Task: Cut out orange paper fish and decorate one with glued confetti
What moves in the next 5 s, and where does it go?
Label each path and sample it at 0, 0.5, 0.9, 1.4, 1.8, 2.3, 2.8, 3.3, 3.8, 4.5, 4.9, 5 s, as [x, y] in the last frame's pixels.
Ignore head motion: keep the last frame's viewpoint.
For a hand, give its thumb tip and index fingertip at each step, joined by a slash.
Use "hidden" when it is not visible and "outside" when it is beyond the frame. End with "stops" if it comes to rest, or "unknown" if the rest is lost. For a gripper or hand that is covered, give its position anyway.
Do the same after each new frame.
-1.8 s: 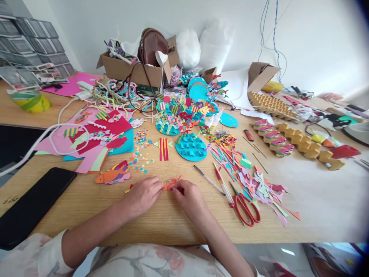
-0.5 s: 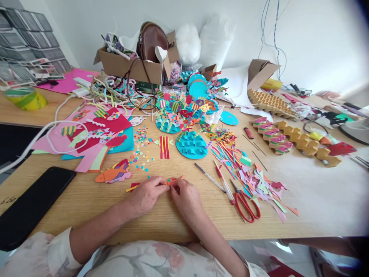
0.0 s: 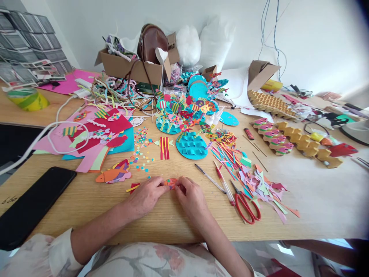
left hand: [163, 191]/[171, 191] [158, 188]/[169, 190] [157, 188]/[169, 191] [157, 189]/[168, 191] [157, 189]/[168, 192] [149, 165]/[157, 165] [145, 174]/[153, 170] [138, 163]/[148, 160] [136, 154]/[139, 156] [131, 157]/[134, 160] stops
right hand: [177, 187]/[173, 189] [176, 188]/[169, 190] [175, 188]/[168, 191] [175, 187]/[168, 188] [175, 187]/[168, 187] [178, 184]/[172, 186] [186, 181]/[183, 187] [184, 186]/[180, 192] [181, 189]/[176, 195] [182, 191]/[178, 197] [186, 190]/[181, 196] [187, 189]/[183, 195]

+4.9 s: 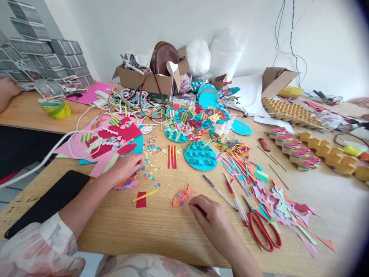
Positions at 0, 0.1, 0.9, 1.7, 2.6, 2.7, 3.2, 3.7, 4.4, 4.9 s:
wooden toothpick: hidden hidden hidden hidden hidden hidden [174, 177] [172, 180] [207, 194] [187, 186]
left hand: [140, 164]/[141, 167] [141, 164]/[142, 167] [141, 159]/[144, 161] [143, 159]/[143, 161] [143, 158]/[142, 160] [145, 159]/[144, 160] [169, 175]/[167, 175] [172, 176]/[172, 178] [172, 205]/[178, 208] [173, 206]/[179, 206]
right hand: [193, 204]/[188, 210] [195, 204]/[190, 209] [194, 203]/[189, 210] [192, 207]/[188, 214] [192, 206]/[188, 212] [192, 203]/[188, 209] [179, 181]/[175, 183] [177, 179]/[175, 184] [185, 198]/[181, 201] [184, 200]/[181, 202]

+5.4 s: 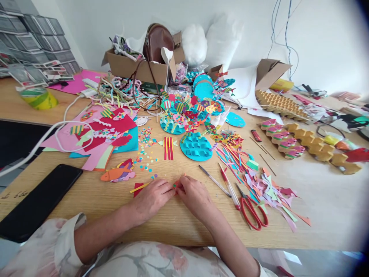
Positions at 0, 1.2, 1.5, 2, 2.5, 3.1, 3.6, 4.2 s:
left hand: [172, 197]/[176, 193] [170, 197]/[175, 195] [168, 197]/[175, 195] [169, 198]/[175, 195] [142, 167]/[150, 166] [138, 156]/[140, 159] [139, 157]/[140, 160] [141, 153]/[141, 151]
right hand: [180, 187]/[178, 189] [179, 188]/[175, 194] [180, 186]/[176, 191] [181, 185]/[177, 190] [196, 189]/[192, 195] [197, 192]/[193, 199] [196, 192]/[191, 198] [194, 192]/[189, 198]

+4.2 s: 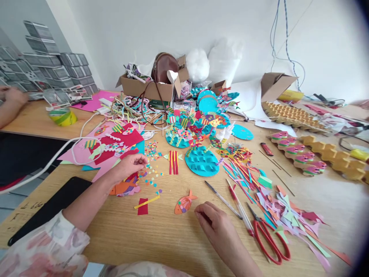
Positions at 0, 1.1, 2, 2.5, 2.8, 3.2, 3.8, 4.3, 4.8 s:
left hand: [147, 167]/[147, 165] [161, 178]/[161, 176] [179, 192]/[182, 182] [179, 193]/[183, 184] [180, 194]/[183, 185] [182, 193]/[185, 184] [184, 193]/[188, 186] [171, 197]/[175, 199] [170, 209]/[179, 211]
right hand: [200, 212]/[195, 218] [197, 200]/[194, 204] [181, 194]/[177, 194] [182, 195]/[178, 196] [182, 196]/[178, 197] [183, 193]/[181, 194] [186, 195]/[183, 198] [192, 202]/[188, 206] [187, 204]/[184, 208]

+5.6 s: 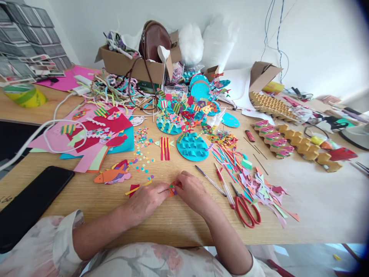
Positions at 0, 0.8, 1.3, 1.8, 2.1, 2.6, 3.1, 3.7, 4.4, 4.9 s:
small red paper rectangle: [134, 189] [134, 189] [134, 189] [134, 189] [134, 189] [134, 189] [134, 189] [134, 189] [143, 184] [131, 169]
left hand: [163, 194]/[172, 195] [164, 194]/[172, 196] [164, 195]/[172, 195] [163, 195]/[172, 196] [161, 192]/[172, 193] [139, 157]/[149, 159] [137, 170]/[143, 169] [133, 187]/[135, 191] [133, 181]/[131, 186] [130, 170]/[130, 171]
right hand: [178, 186]/[176, 189] [178, 186]/[174, 188] [179, 187]/[173, 189] [179, 188]/[174, 191] [182, 184]/[178, 188] [191, 189]/[187, 193] [191, 194]/[188, 199] [190, 199]/[186, 204] [228, 198]/[224, 201] [249, 210]/[251, 217]

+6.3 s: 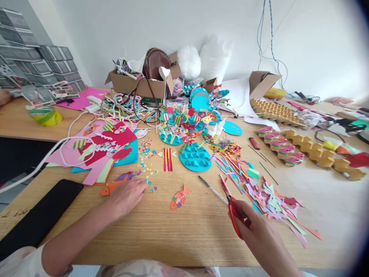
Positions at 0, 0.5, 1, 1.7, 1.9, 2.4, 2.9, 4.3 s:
red-handled scissors: [232, 208] [233, 205] [219, 208] [187, 201] [180, 195] [181, 189] [167, 213] [150, 221]
small red paper rectangle: hidden hidden [128, 205] [160, 202] [164, 197] [166, 188] [145, 180] [134, 197]
thin yellow paper strip: [143, 192] [184, 169] [178, 172] stops
left hand: [140, 190]/[142, 197] [182, 167]/[183, 173] [126, 199]/[132, 202] [159, 207]/[165, 198] [166, 203]/[169, 196] [161, 185]/[164, 185] [148, 181]/[148, 184] [142, 196]/[143, 199]
right hand: [232, 212]/[228, 208] [231, 208]/[226, 204] [222, 211]/[215, 207] [176, 206]/[179, 200] [169, 198]/[177, 197] [173, 189]/[176, 187] [161, 211]/[168, 216] [146, 212]/[153, 223]

